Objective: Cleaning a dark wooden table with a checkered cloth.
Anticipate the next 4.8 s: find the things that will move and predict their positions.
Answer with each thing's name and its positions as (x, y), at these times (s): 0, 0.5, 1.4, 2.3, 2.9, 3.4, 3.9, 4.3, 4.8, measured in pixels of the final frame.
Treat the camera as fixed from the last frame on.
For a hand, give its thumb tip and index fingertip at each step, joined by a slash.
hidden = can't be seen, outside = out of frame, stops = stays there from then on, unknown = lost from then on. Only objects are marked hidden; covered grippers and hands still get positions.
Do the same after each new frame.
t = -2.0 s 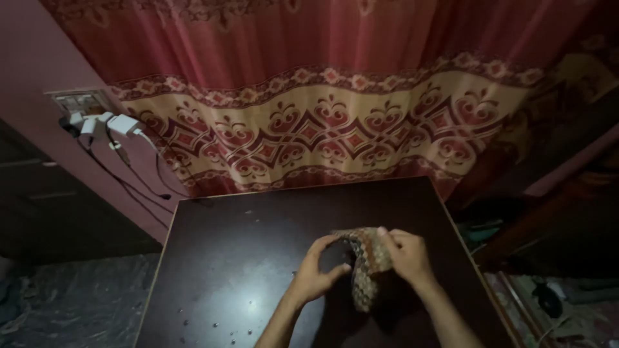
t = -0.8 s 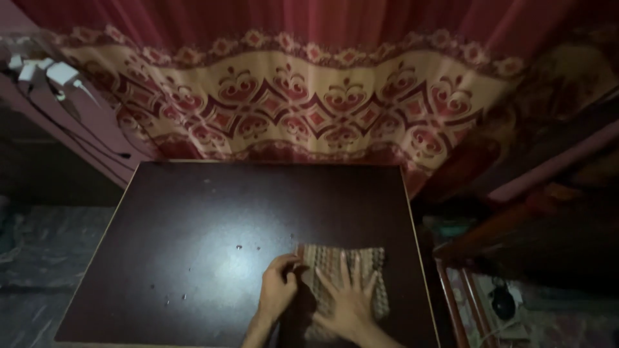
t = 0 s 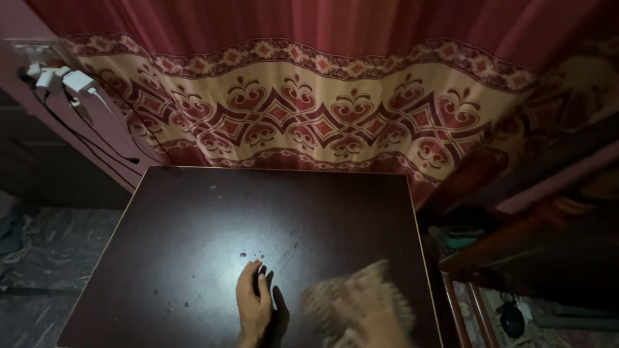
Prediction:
brown checkered cloth: (360, 305) (372, 217) (261, 289) (118, 301) (273, 284) (162, 333) (224, 200) (219, 189) (162, 189)
left hand: (258, 276)/(257, 264) (268, 281)/(263, 265) (255, 305)/(245, 294) outside (95, 322)/(83, 314) (84, 312)/(97, 318) (95, 306)/(113, 311) (119, 303)/(142, 304) (130, 309)/(142, 313)
right hand: (345, 332)/(337, 300) (350, 231)/(366, 199) (270, 298)/(266, 286) (99, 323)/(94, 291) (250, 311)/(261, 278) outside/(132, 338) (212, 211)/(218, 188) (191, 192)/(217, 170) (129, 198)/(155, 169)

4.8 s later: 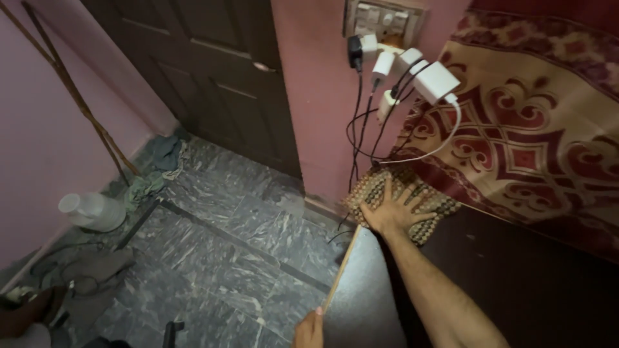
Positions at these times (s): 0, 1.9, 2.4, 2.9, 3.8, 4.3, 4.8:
brown checkered cloth: (399, 204) (370, 311) (360, 341) outside outside outside outside
left hand: (318, 309)/(322, 314) (324, 237)/(338, 260) (333, 257)/(325, 267) (306, 246)/(299, 251) outside/(444, 342) outside outside
right hand: (361, 202)/(393, 175) outside/(344, 323) outside outside outside outside outside

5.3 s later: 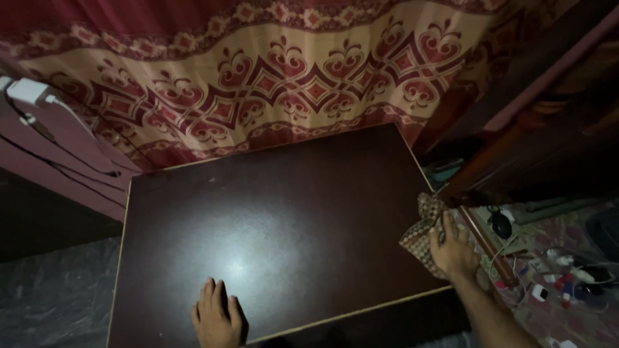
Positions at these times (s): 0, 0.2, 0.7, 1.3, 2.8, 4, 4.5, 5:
brown checkered cloth: (433, 238) (436, 247) (414, 256) (432, 260) (391, 134) (451, 261) (376, 287) (455, 270)
left hand: (232, 298)/(218, 281) (228, 294)/(213, 280) (236, 291)/(218, 273) (318, 258)/(305, 245) (322, 252)/(309, 238) (327, 258)/(316, 246) (312, 291)/(307, 278) outside
right hand: (433, 230)/(450, 213) (418, 238)/(441, 220) (395, 257)/(400, 226) (401, 256)/(423, 222) (389, 122)/(394, 111) (448, 247)/(458, 228) (355, 298)/(357, 267) (458, 305)/(424, 283)

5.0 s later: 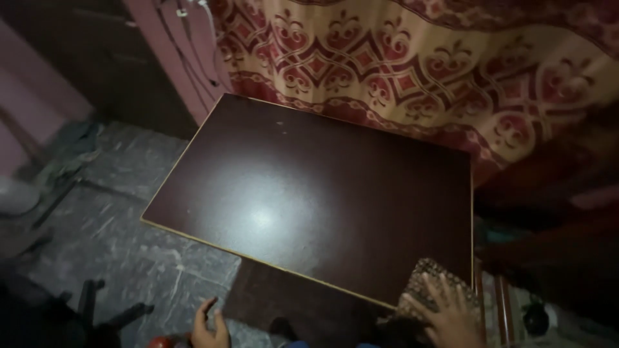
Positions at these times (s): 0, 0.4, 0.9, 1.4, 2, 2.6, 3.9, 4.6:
brown checkered cloth: (437, 295) (366, 295) (368, 301) (298, 259) (198, 216) (157, 189) (229, 240) (331, 293)
left hand: (218, 308)/(213, 297) (334, 321)/(328, 324) (358, 294)/(336, 325) (282, 255)/(273, 265) (186, 216)/(191, 220) (145, 186)/(150, 193) (216, 238)/(224, 244) (317, 294)/(300, 313)
right hand: (423, 327)/(401, 290) (359, 334)/(335, 292) (376, 334)/(369, 302) (303, 285)/(289, 262) (197, 238)/(186, 216) (152, 205)/(142, 182) (228, 264)/(216, 242) (324, 310)/(319, 291)

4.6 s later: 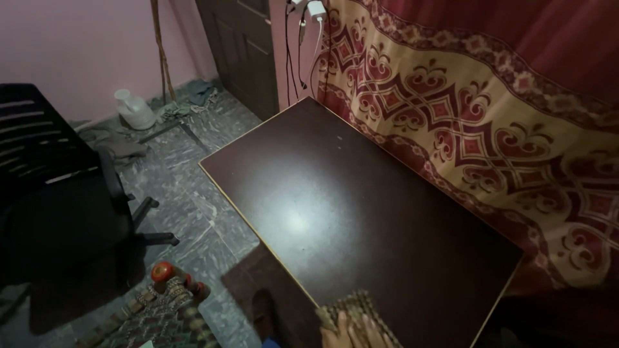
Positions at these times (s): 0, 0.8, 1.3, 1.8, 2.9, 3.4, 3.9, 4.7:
brown checkered cloth: (356, 322) (284, 249) (253, 209) (222, 180) (230, 118) (250, 78) (260, 68) (236, 97)
left hand: (340, 319)/(315, 333) (271, 237)/(262, 247) (244, 207)/(236, 216) (214, 180)/(206, 193) (230, 117)/(229, 120) (255, 73)/(249, 82) (265, 59)/(260, 71) (237, 76)/(236, 80)
right hand: (346, 334)/(346, 312) (276, 276)/(273, 242) (241, 221)/(237, 200) (212, 196)/(208, 171) (221, 112)/(223, 103) (220, 79)/(249, 65) (238, 68)/(261, 55) (221, 109)/(237, 104)

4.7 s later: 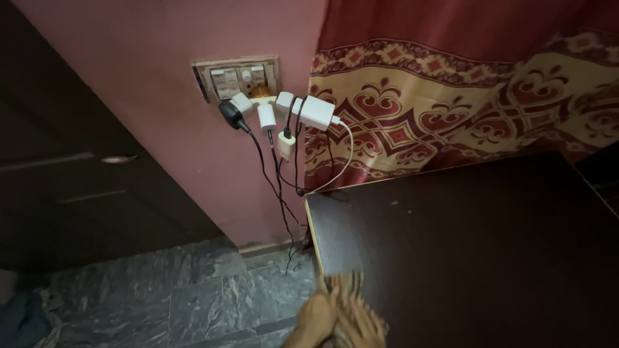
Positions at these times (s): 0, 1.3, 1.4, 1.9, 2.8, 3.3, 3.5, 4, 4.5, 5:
brown checkered cloth: (348, 305) (352, 219) (354, 208) (402, 176) (432, 209) (445, 229) (498, 219) (531, 191) (467, 223) (559, 211)
left hand: (336, 288)/(319, 282) (328, 219)/(319, 207) (329, 211)/(322, 201) (327, 196)/(315, 184) (348, 197)/(336, 185) (373, 190)/(363, 182) (383, 188)/(372, 174) (384, 185)/(370, 174) (379, 179)/(371, 173) (377, 183)/(367, 174)
right hand: (339, 333)/(343, 305) (325, 224)/(329, 200) (327, 211)/(332, 189) (376, 169)/(385, 154) (400, 204)/(413, 185) (401, 241)/(424, 205) (453, 222)/(483, 192) (503, 188)/(519, 173) (436, 232)/(444, 201) (522, 203)/(547, 184)

